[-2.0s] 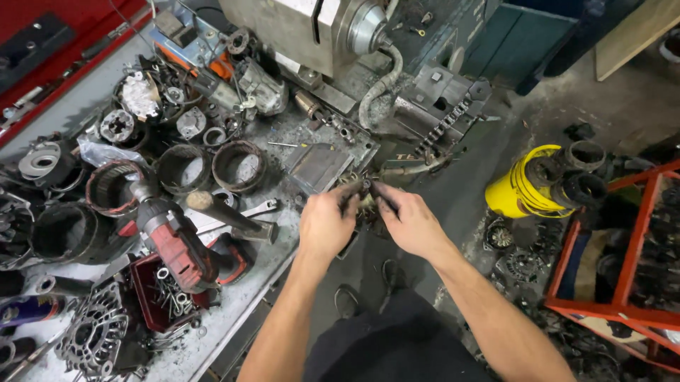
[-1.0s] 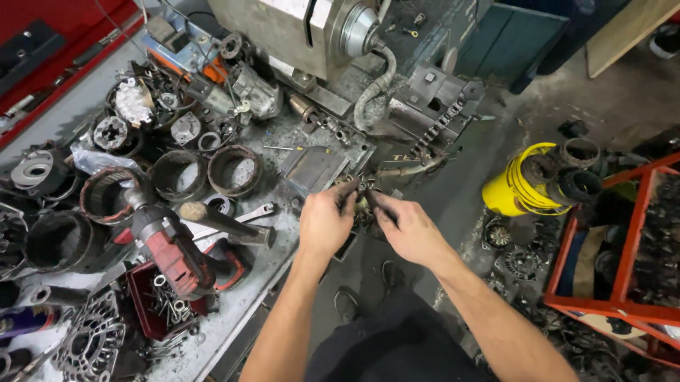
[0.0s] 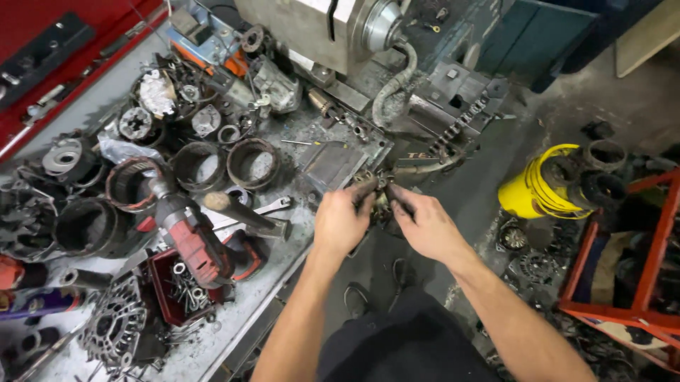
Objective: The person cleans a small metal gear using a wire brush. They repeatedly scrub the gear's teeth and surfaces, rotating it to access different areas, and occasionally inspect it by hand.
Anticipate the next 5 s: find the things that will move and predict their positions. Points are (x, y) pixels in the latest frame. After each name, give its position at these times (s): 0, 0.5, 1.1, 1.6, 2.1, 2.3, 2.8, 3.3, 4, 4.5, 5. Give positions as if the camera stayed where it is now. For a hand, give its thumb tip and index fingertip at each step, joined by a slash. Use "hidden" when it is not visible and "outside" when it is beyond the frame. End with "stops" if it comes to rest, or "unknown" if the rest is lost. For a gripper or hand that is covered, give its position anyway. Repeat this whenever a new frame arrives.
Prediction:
dark strip of emery cloth: (384, 190) (374, 194) (377, 191) (387, 197) (384, 196) (386, 201) (377, 207) (382, 201) stops
left hand: (373, 199)/(374, 190) (370, 211)/(370, 205) (368, 198)/(371, 191) (376, 212)/(378, 202) (368, 198)/(376, 187) (369, 190)/(366, 178) (375, 202)/(373, 197) (365, 206)/(364, 189) (374, 193)/(369, 189) (368, 189)/(364, 183) (372, 195)/(365, 188)
right hand: (393, 205)/(386, 193) (385, 204)/(378, 192) (393, 212)/(386, 203) (394, 209)/(388, 199) (392, 221)/(386, 213) (389, 218)/(378, 221) (381, 245)/(372, 217) (390, 217)/(396, 193) (391, 200)/(404, 200) (385, 203)/(400, 206) (390, 201)/(404, 206)

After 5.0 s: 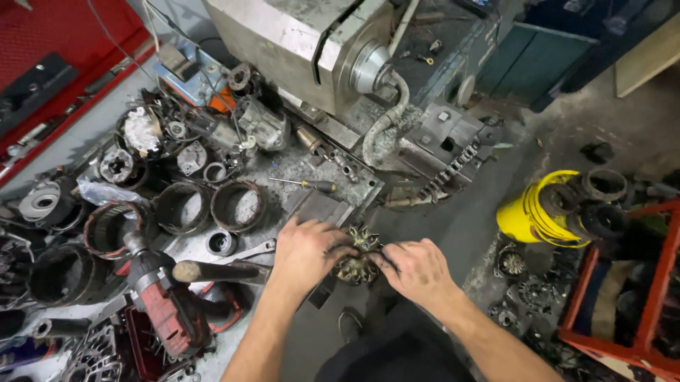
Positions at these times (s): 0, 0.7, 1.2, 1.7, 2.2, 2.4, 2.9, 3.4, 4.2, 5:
dark strip of emery cloth: (367, 253) (361, 248) (371, 242) (360, 247) (365, 241) (357, 245) (359, 253) (356, 246) (375, 248) (383, 277)
left hand: (355, 252)/(348, 244) (354, 243)/(345, 234) (361, 262)/(357, 255) (346, 243)/(336, 238) (366, 242)/(360, 186) (357, 243)/(346, 204) (380, 294)/(350, 234) (379, 288)/(351, 235) stops
right hand: (375, 258)/(389, 262) (369, 260)/(385, 264) (380, 230)/(387, 226) (371, 249)/(385, 244) (360, 255)/(371, 232) (355, 258)/(357, 238) (366, 246)/(369, 244) (358, 255)/(365, 250) (376, 246)/(377, 233) (380, 245)/(376, 225)

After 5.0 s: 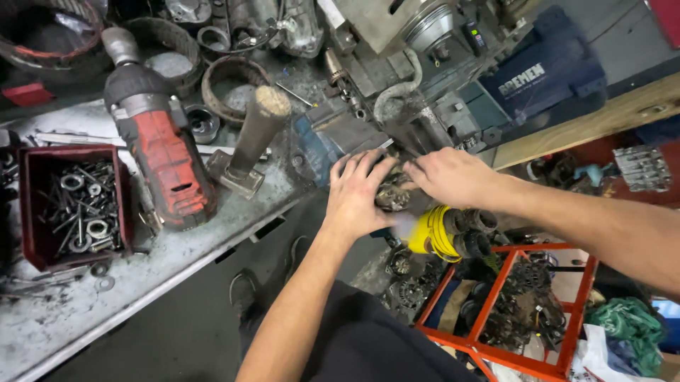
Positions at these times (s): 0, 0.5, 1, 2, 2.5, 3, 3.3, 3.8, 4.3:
dark strip of emery cloth: (403, 214) (405, 196) (411, 182) (420, 208) (422, 207) (475, 193) (492, 212) (483, 221) (456, 248)
left hand: (405, 220)/(396, 159) (404, 218)/(398, 159) (406, 220)/(398, 160) (406, 222)/(401, 160) (408, 220)/(403, 160) (411, 207)/(403, 153) (413, 211)/(401, 158) (420, 204)/(401, 150) (458, 252)/(456, 236)
right hand: (415, 182)/(415, 164) (410, 168)/(424, 178) (406, 164)/(430, 182) (417, 182)/(430, 167) (425, 173)/(434, 175) (477, 170)/(488, 185) (481, 211)/(482, 217) (474, 223)/(473, 217) (467, 270)/(453, 248)

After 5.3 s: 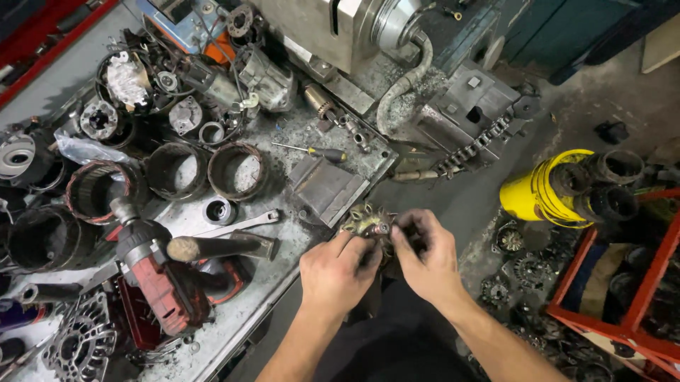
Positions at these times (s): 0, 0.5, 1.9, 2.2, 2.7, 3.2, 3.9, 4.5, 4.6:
dark strip of emery cloth: (385, 244) (369, 241) (380, 240) (390, 232) (388, 231) (390, 245) (421, 251) (393, 232) (394, 262)
left hand: (373, 245)/(366, 243) (370, 277)/(356, 250) (308, 225)/(300, 212) (358, 233)/(351, 206) (384, 228)/(373, 215) (384, 242)/(379, 231) (374, 260)/(359, 237) (395, 264)/(359, 206) (396, 265)/(360, 205)
right hand: (395, 235)/(400, 224) (378, 242)/(379, 218) (381, 236)/(377, 217) (393, 238)/(386, 211) (399, 230)/(396, 216) (401, 233)/(390, 217) (384, 215)/(405, 210) (392, 225)/(396, 216) (381, 230)/(396, 217)

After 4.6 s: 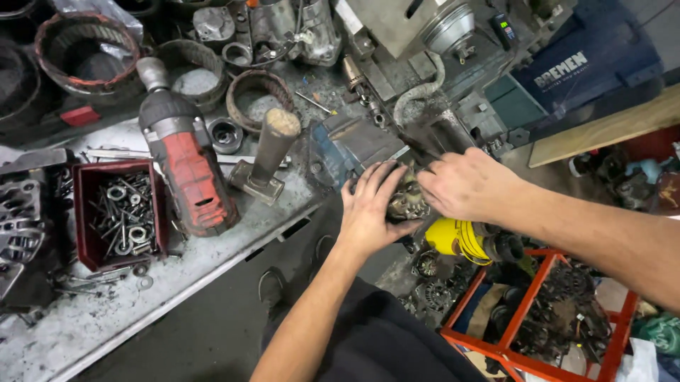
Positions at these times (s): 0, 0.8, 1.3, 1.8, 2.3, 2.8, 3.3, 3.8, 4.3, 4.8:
dark strip of emery cloth: (425, 221) (423, 188) (426, 188) (424, 198) (434, 206) (461, 223) (460, 223) (440, 208) (452, 212) (455, 215)
right hand: (422, 189)/(435, 182) (423, 189)/(437, 182) (430, 187)/(430, 175) (434, 187)/(434, 178) (435, 186)/(434, 176) (441, 182)/(430, 168) (434, 178)/(450, 174) (457, 175)/(456, 168) (449, 169)/(458, 169) (426, 167)/(450, 167)

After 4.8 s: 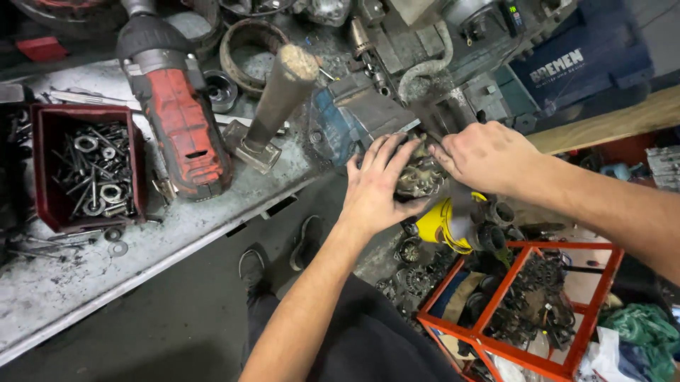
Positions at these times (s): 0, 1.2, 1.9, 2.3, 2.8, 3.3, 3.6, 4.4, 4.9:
dark strip of emery cloth: (459, 207) (454, 176) (453, 152) (454, 152) (443, 171) (441, 183) (440, 200) (444, 203) (434, 201)
left hand: (424, 205)/(417, 139) (452, 192)/(443, 163) (444, 164)/(446, 152) (457, 169)/(458, 154) (442, 177)/(438, 173) (437, 214)/(439, 199) (435, 212)/(436, 197) (442, 215)/(437, 203) (432, 207)/(429, 196)
right hand: (438, 153)/(462, 157) (471, 180)/(463, 168) (452, 148)/(448, 138) (450, 132)/(447, 129) (449, 175)/(447, 146) (440, 210)/(438, 166) (440, 189)/(436, 148) (459, 184)/(448, 142) (454, 179)/(440, 139)

